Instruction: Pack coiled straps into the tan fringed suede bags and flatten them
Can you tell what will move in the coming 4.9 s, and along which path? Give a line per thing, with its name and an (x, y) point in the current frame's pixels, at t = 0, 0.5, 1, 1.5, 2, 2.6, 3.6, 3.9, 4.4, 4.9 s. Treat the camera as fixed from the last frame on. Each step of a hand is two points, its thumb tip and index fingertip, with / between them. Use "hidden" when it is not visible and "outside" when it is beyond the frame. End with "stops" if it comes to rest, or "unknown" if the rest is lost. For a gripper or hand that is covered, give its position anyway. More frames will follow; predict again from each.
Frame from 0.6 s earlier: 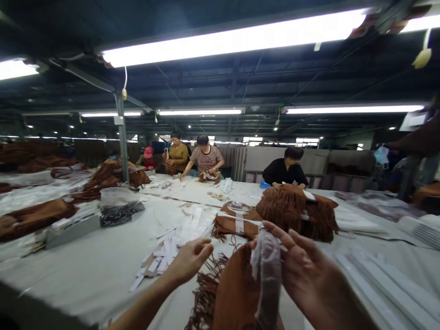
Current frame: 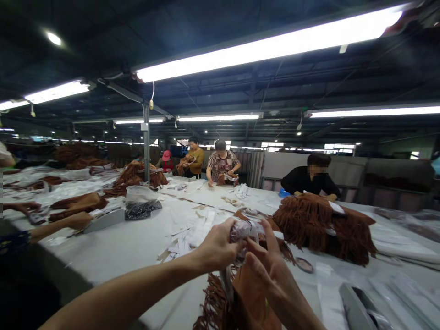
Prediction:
tan fringed suede bag: (244, 298) (207, 320) (214, 315) (245, 305) (243, 302) (243, 288) (244, 280) (243, 286) stops
plastic-wrapped coiled strap: (242, 234) (257, 209) (244, 217) (239, 248) (238, 247) (237, 239) stops
left hand: (243, 242)/(244, 233) (263, 204)/(270, 189) (250, 207)/(249, 200) (241, 240)/(240, 236) (238, 237)/(238, 235) (214, 288)/(213, 268) (212, 299)/(214, 278) outside/(227, 314) outside outside/(234, 324)

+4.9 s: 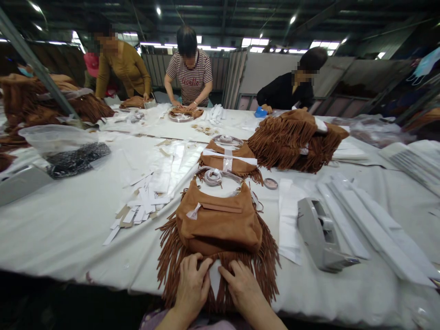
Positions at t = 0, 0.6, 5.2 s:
left hand: (203, 272)/(210, 259) (208, 266)/(218, 255) (287, 329)/(285, 288)
right hand: (233, 279)/(219, 268) (233, 273)/(220, 258) (307, 294)/(298, 303)

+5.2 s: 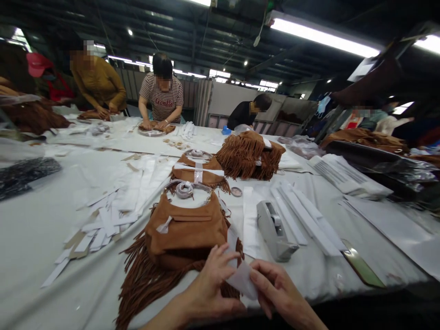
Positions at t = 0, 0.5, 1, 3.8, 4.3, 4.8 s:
tan fringed suede bag: (187, 234) (187, 234) (187, 234) (200, 207) (196, 202) (196, 235)
translucent plastic strip: (243, 280) (201, 315) outside hidden hidden hidden
left hand: (243, 312)/(242, 277) outside outside (191, 202)/(189, 196) (191, 205)/(190, 203) (188, 205)/(185, 206)
right hand: (252, 272)/(248, 284) (205, 260)/(203, 265) (194, 296)/(191, 284) unknown

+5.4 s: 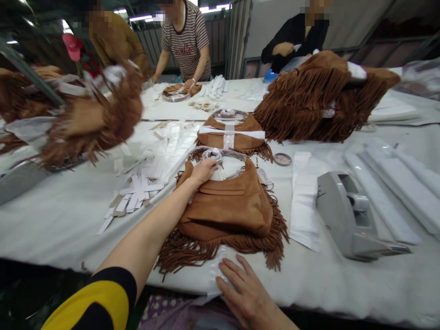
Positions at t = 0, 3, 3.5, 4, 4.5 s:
tan fringed suede bag: (225, 207) (222, 212) (213, 210) stops
left hand: (217, 168)/(214, 169) (106, 173)/(99, 175) (194, 262)/(192, 245) (187, 246)/(189, 246) (187, 249)/(190, 248)
right hand: (229, 291)/(217, 281) (260, 247)/(268, 228) (258, 248)/(265, 228) (270, 252)/(264, 230) (302, 278)/(288, 256)

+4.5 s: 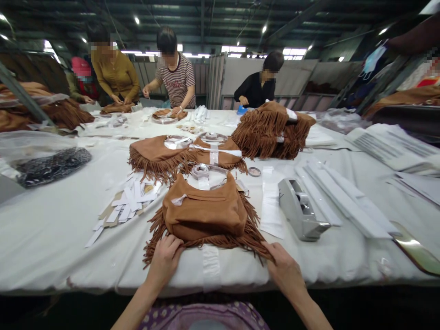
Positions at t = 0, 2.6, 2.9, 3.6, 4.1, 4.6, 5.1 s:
tan fringed suede bag: (204, 211) (182, 187) (209, 204) (213, 215) (209, 212) (210, 217) (205, 219)
left hand: (182, 245)/(184, 246) (200, 186)/(200, 185) unknown

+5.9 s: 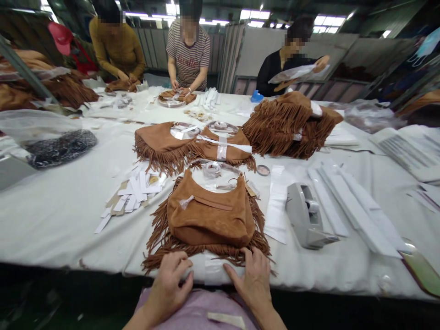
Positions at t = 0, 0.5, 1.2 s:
left hand: (188, 270)/(192, 261) (205, 275)/(211, 267) (204, 275)/(210, 268)
right hand: (228, 261)/(243, 249) (241, 246)/(241, 247) (278, 277)/(276, 276)

